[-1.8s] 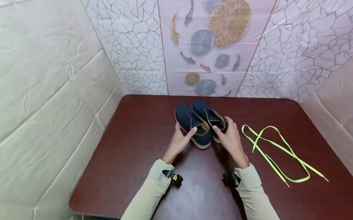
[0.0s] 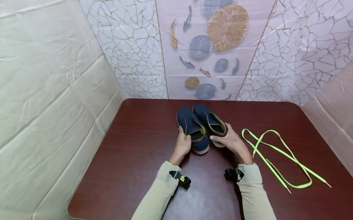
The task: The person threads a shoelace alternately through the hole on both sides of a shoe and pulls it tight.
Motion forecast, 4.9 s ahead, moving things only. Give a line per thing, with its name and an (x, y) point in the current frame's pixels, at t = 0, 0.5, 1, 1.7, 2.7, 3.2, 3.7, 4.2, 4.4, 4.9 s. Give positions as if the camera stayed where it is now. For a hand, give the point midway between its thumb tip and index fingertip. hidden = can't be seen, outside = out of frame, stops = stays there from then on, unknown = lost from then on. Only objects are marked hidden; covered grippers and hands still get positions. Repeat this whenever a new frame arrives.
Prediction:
navy blue shoe: (192, 130) (189, 133) (186, 138) (183, 140) stops
navy blue shoe: (210, 123) (212, 118) stops
neon yellow shoelace: (291, 153) (291, 153) (291, 153) (291, 153) (291, 153) (291, 153) (286, 150) (283, 150) (284, 150) (272, 152)
left hand: (187, 129) (183, 129) (180, 130) (179, 128) (188, 138) stops
right hand: (218, 129) (224, 126) (226, 125) (224, 125) (238, 138) (253, 152) (254, 154) (247, 152) (247, 153) (223, 143)

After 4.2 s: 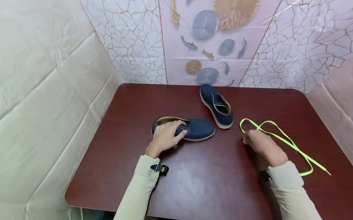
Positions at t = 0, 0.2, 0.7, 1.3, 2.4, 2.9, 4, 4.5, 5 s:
neon yellow shoelace: (290, 141) (291, 141) (281, 143) (255, 145) (256, 147) (254, 147) (250, 149) (249, 149) (240, 148)
left hand: (190, 127) (189, 128) (189, 128) (188, 128) (191, 131) (191, 131) (192, 131) (193, 130) (193, 119)
right hand: (251, 142) (251, 143) (227, 133) (197, 134) (191, 142) (192, 140) (191, 137) (193, 137) (198, 125)

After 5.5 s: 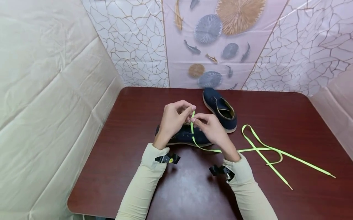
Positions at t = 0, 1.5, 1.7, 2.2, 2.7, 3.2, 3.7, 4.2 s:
neon yellow shoelace: (215, 150) (208, 153) (207, 153) (207, 151) (208, 152) (208, 152) (207, 151) (205, 150)
left hand: (198, 108) (194, 125) (194, 123) (194, 121) (195, 121) (195, 120) (195, 119) (192, 115)
right hand: (195, 120) (206, 107) (200, 113) (195, 122) (197, 124) (197, 126) (196, 126) (193, 124)

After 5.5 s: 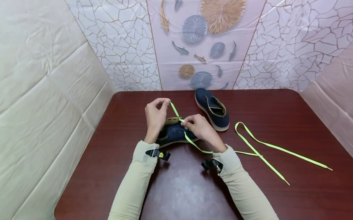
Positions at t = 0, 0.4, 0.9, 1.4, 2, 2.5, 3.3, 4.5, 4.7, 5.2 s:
neon yellow shoelace: (196, 147) (195, 145) (192, 141) (191, 138) (188, 136) (189, 138) stops
left hand: (173, 100) (169, 95) (168, 91) (167, 88) (159, 85) (189, 106) (189, 120) (188, 128) (188, 129) (185, 131)
right hand: (186, 124) (187, 123) (188, 124) (187, 124) (185, 121) (189, 109) (188, 120) (190, 127) stops

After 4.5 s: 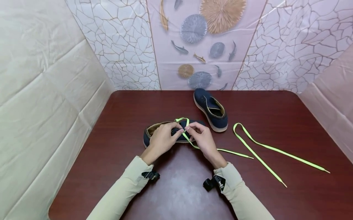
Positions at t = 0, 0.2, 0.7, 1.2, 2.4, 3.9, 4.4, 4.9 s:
neon yellow shoelace: (189, 139) (188, 141) (187, 140) (188, 141) (184, 140) (186, 140) (185, 130) (185, 131)
left hand: (186, 129) (186, 129) (184, 132) (184, 131) (180, 134) (186, 136) (181, 137) (181, 135)
right hand: (189, 127) (189, 128) (188, 127) (189, 127) (188, 133) (188, 133) (185, 134) (184, 136)

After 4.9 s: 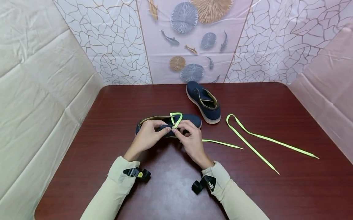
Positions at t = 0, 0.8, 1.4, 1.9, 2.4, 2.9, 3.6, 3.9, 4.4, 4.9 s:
left hand: (174, 129) (172, 127) (172, 126) (161, 110) (151, 97) (147, 92) (167, 110) (169, 110) (170, 118) (176, 117)
right hand: (177, 129) (175, 133) (174, 131) (175, 130) (177, 128) (178, 125) (170, 107) (170, 111) (171, 112) (176, 109)

